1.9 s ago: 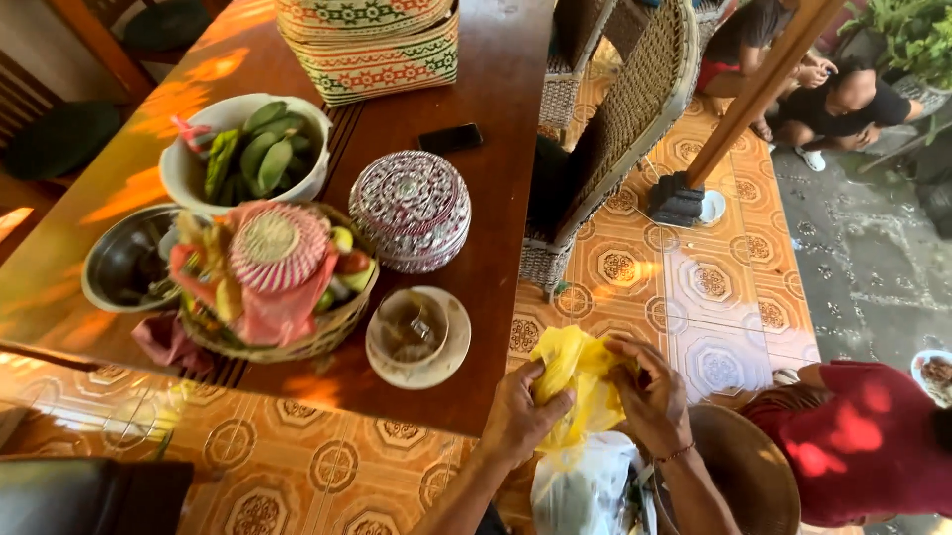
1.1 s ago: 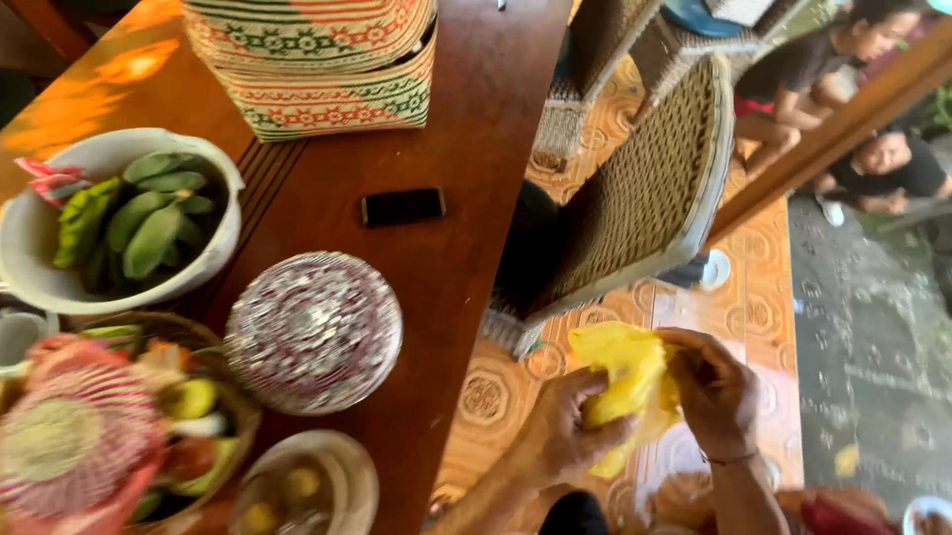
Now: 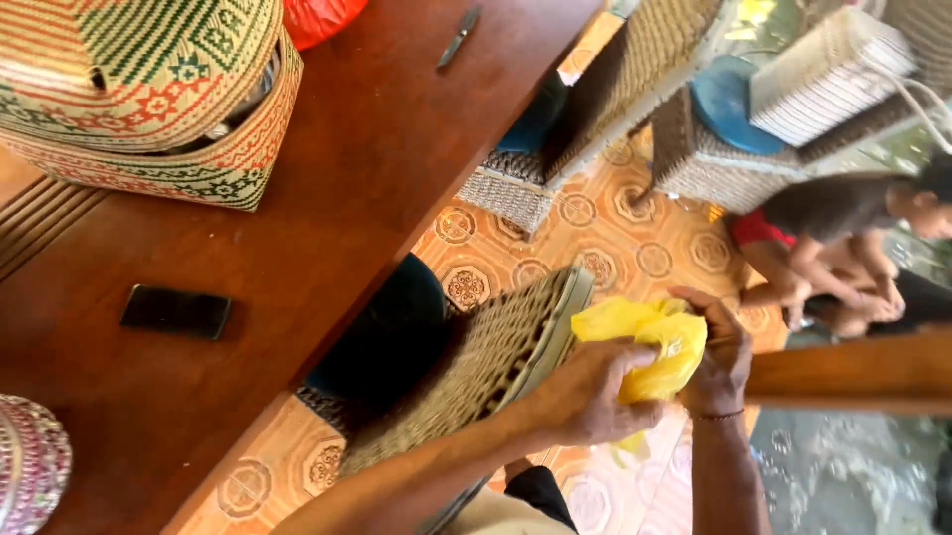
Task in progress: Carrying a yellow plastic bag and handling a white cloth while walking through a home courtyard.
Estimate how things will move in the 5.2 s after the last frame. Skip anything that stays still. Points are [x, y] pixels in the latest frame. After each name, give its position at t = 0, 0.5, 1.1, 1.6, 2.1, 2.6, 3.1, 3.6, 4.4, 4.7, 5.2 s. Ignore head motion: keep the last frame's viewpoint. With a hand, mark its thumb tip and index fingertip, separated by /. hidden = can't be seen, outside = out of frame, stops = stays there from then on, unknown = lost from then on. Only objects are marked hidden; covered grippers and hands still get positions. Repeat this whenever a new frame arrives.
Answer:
yellow plastic bag: [647, 349] [685, 200] [701, 155] [625, 185] [622, 183] [631, 129] [566, 161] [537, 170] [549, 177] [548, 172] [549, 166]
white cloth: hidden [578, 70] [578, 70] [578, 70] [578, 70] [578, 70] [578, 70] [570, 103] [572, 100] [590, 92] [599, 95]
left hand: [659, 413]/[657, 356] [704, 198]/[700, 185] [689, 140]/[679, 138] [568, 186]/[551, 181] [605, 187]/[590, 194] [621, 126]/[609, 124] [560, 164]/[547, 162] [545, 166]/[525, 158] [538, 147]/[532, 141] [541, 144]/[531, 137] [531, 130]/[526, 128]
right hand: [665, 322]/[675, 292] [708, 146]/[707, 136] [689, 105]/[683, 98] [624, 142]/[612, 142] [629, 155]/[612, 147] [634, 115]/[628, 110] [554, 146]/[554, 140] [542, 161]/[545, 163] [553, 142]/[550, 131] [573, 98]/[566, 90] [625, 74]/[617, 67]

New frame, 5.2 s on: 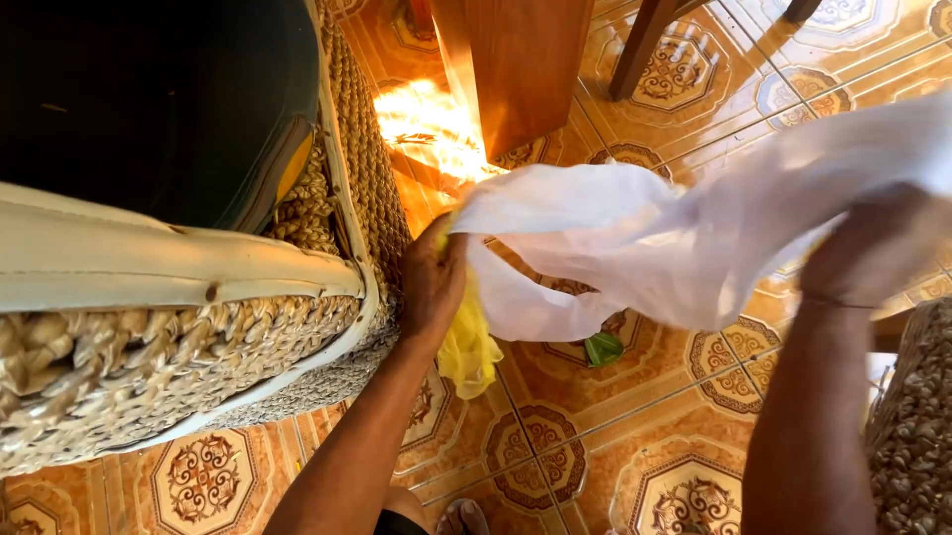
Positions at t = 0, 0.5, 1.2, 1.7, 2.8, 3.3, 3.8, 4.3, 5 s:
yellow plastic bag: [467, 342] [493, 353] [509, 347] [509, 333] [514, 287] [501, 222] [534, 257] [519, 224] [453, 77]
white cloth: [654, 245] [614, 252] [545, 250] [669, 235] [662, 219] [531, 359] [542, 391] [603, 272] outside
left hand: [462, 227]/[463, 214] [508, 297]/[492, 262] [531, 275]/[526, 252] [507, 260]/[517, 262] [498, 264]/[477, 222] [518, 263]/[530, 244] [561, 318]/[583, 308] [527, 244]/[540, 216] [647, 62]/outside
right hand: [890, 178]/[872, 142] [668, 204]/[676, 193] [579, 278]/[577, 229] [650, 151]/[652, 114] [577, 238]/[550, 230] [576, 256]/[534, 259] [574, 270]/[563, 268] [649, 202]/[644, 191] [814, 103]/[821, 80]

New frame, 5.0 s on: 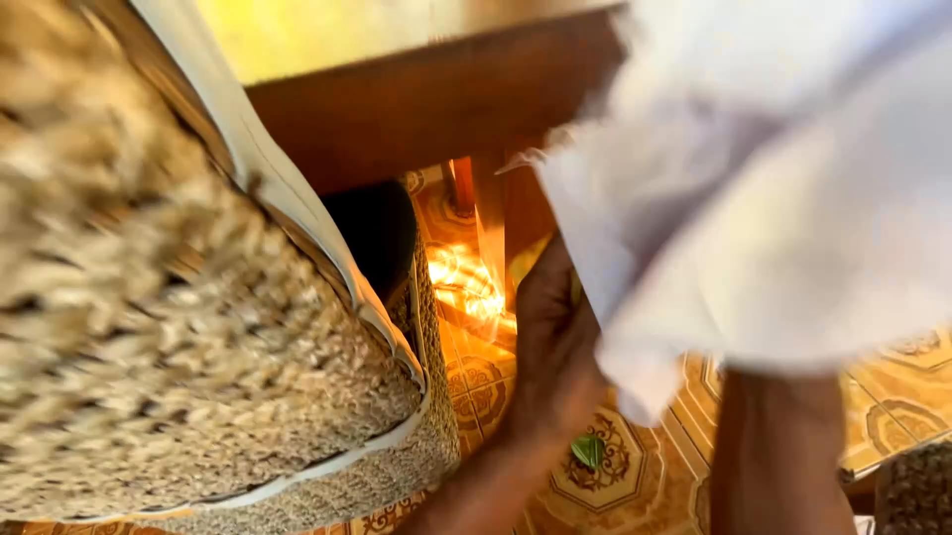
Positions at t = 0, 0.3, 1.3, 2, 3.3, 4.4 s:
yellow plastic bag: [524, 267] [587, 228] [505, 495] [493, 456] [438, 416] [458, 434]
white cloth: [759, 193] [528, 34] hidden hidden hidden hidden
green leaf scrap: [589, 450] [589, 450] [563, 465] hidden [454, 431] [454, 446]
wicker chair with dark cushion: [208, 312] [208, 312] [208, 312] [300, 388] [188, 486] [188, 486]
left hand: [624, 272]/[637, 220] [517, 214]/[545, 170] [488, 500]/[457, 455] [425, 484]/[477, 447] [420, 401]/[416, 382] [410, 433]/[410, 414]
right hand: [743, 294]/[745, 281] [678, 93]/[682, 73] [557, 466]/[562, 454] [412, 500]/[433, 388] [441, 404]/[440, 399] [510, 441]/[495, 424]

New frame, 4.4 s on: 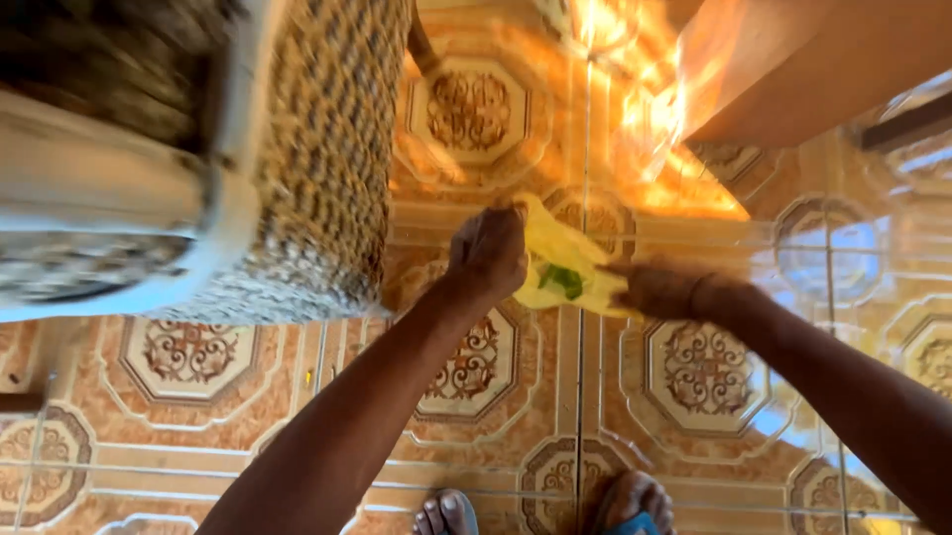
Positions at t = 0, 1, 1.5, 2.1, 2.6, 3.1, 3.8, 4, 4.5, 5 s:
yellow plastic bag: [565, 265] [554, 224] [546, 173] [555, 179] [546, 183] [593, 225] [622, 298] [611, 286] [597, 293] [597, 295]
green leaf scrap: [561, 279] [556, 243] [552, 198] [559, 196] [553, 204] [603, 236] [623, 298] [617, 301] [602, 306] [593, 305]
dry palm leaf strips: [605, 43] [605, 43] [605, 43] [573, 36] [638, 108] [742, 212] [798, 266] [653, 250] [636, 289] [637, 298]
left hand: [516, 243]/[519, 218] [528, 198]/[512, 163] [498, 177]/[492, 149] [508, 174]/[498, 149] [504, 174]/[498, 157] [540, 256]/[546, 220] [576, 319]/[590, 295] [574, 310]/[583, 278] [568, 288]/[567, 248] [561, 294]/[569, 263]
right hand: [622, 297]/[605, 268] [667, 172]/[668, 171] [567, 197]/[565, 177] [570, 74]/[581, 31] [624, 188]/[630, 158] [678, 287]/[712, 260] [728, 309]/[740, 313] [621, 297]/[627, 288] [671, 225]/[677, 217] [677, 268]/[669, 263]

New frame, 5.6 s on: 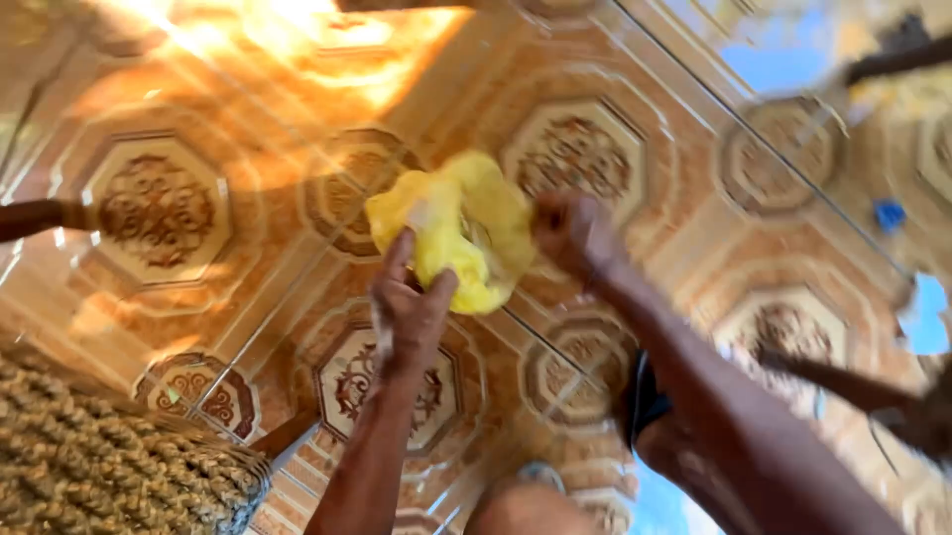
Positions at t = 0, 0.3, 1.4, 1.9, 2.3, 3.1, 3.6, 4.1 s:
yellow plastic bag: [454, 230] [573, 234] [501, 292] [686, 362] [822, 338] [768, 337] [637, 350] [544, 336]
green leaf scrap: [519, 246] [586, 241] [516, 294] hidden hidden hidden hidden hidden
dry palm leaf strips: [543, 232] [609, 221] [519, 261] hidden hidden hidden hidden hidden
left hand: [450, 269]/[433, 218] [509, 298]/[511, 254] [511, 355]/[494, 322] [716, 391]/[703, 344] [825, 374]/[822, 335] [724, 362]/[721, 329] [636, 356]/[607, 319] [462, 403]/[468, 372]
right hand: [539, 231]/[540, 226] [673, 194]/[663, 180] [514, 203]/[521, 204] [754, 329]/[761, 303] [819, 316]/[825, 307] [776, 338]/[781, 318] [630, 368]/[603, 338] [570, 313]/[568, 294]

